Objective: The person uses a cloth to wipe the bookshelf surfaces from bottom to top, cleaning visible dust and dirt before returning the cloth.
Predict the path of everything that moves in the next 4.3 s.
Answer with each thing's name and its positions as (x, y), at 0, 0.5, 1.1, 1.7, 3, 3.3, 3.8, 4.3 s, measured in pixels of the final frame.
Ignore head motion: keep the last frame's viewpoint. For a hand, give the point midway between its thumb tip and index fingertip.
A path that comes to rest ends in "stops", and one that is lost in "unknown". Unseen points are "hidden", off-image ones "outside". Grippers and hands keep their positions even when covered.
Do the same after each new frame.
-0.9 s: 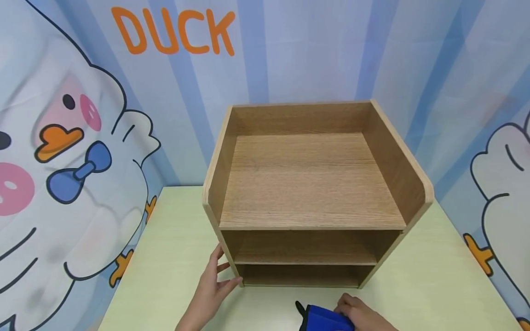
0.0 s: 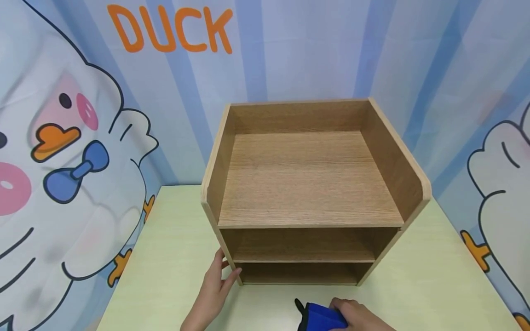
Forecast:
blue cloth with black trim: (326, 319) (326, 321) (328, 323) (339, 308) (334, 284) (316, 283) (284, 282) (256, 281)
right hand: (321, 312) (321, 312) (322, 312) (328, 284) (328, 270) (313, 270) (284, 270) (259, 270)

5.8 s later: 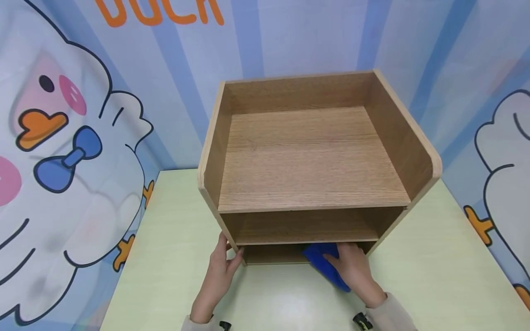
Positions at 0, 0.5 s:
right hand: (322, 236) (333, 243)

